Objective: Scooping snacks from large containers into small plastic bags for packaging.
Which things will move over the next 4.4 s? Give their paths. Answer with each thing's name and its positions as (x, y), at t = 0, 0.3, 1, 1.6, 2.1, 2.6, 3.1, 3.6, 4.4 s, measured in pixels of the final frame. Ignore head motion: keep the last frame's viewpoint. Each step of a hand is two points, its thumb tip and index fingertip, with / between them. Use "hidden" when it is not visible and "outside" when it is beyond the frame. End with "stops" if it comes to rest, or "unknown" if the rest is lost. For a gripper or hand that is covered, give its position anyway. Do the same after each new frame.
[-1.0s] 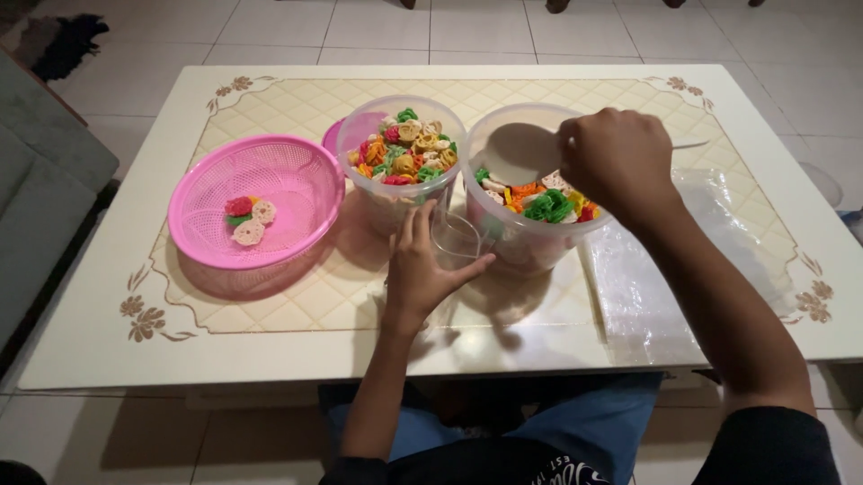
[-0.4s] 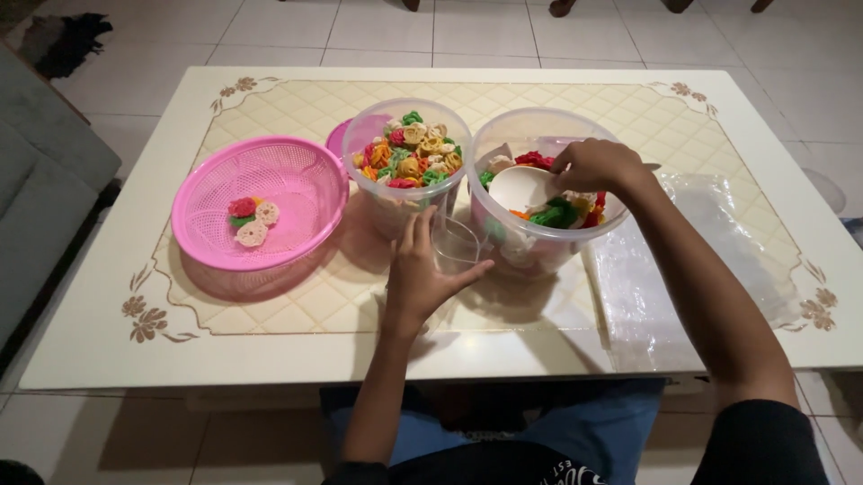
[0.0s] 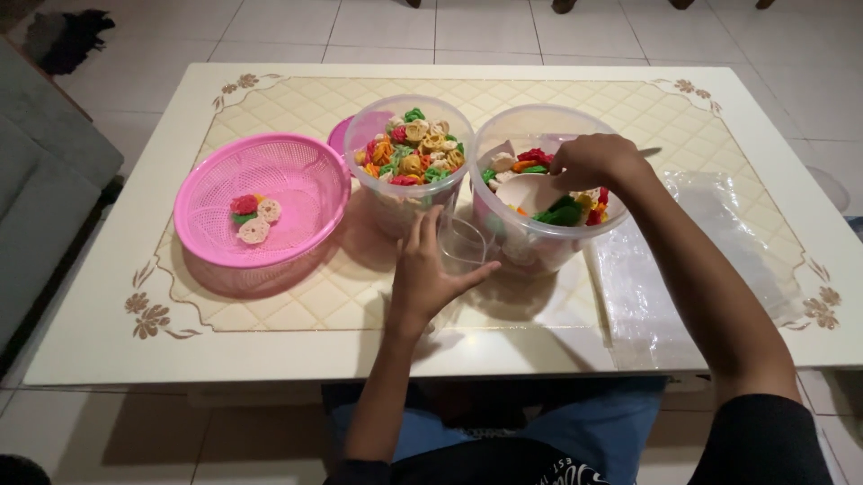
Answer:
white plastic scoop spoon: (569, 178) (577, 182) (544, 173) (559, 173) (573, 160) (567, 154) (558, 180) stops
small clear plastic snack bag: (454, 265) (453, 264) (459, 269) (456, 268) (452, 260) (448, 259) (460, 256) (473, 248) (485, 233)
red flower-shaped cracker: hidden hidden hidden (498, 187) (498, 170) (478, 218) (455, 275) (486, 257) (499, 245)
left hand: (496, 273)/(441, 207) (493, 272)/(440, 207) (500, 277)/(447, 210) (497, 277)/(443, 211) (492, 257)/(442, 205) (489, 257)/(430, 202) (473, 228)/(392, 181) (466, 248)/(437, 212) (487, 289)/(473, 245)
right hand: (554, 184)/(550, 179) (570, 186)/(567, 182) (527, 185)/(522, 178) (554, 175)/(550, 167) (567, 165)/(566, 157) (555, 159)/(549, 152) (482, 276)/(491, 221) (468, 281)/(474, 255) (487, 268)/(494, 243)

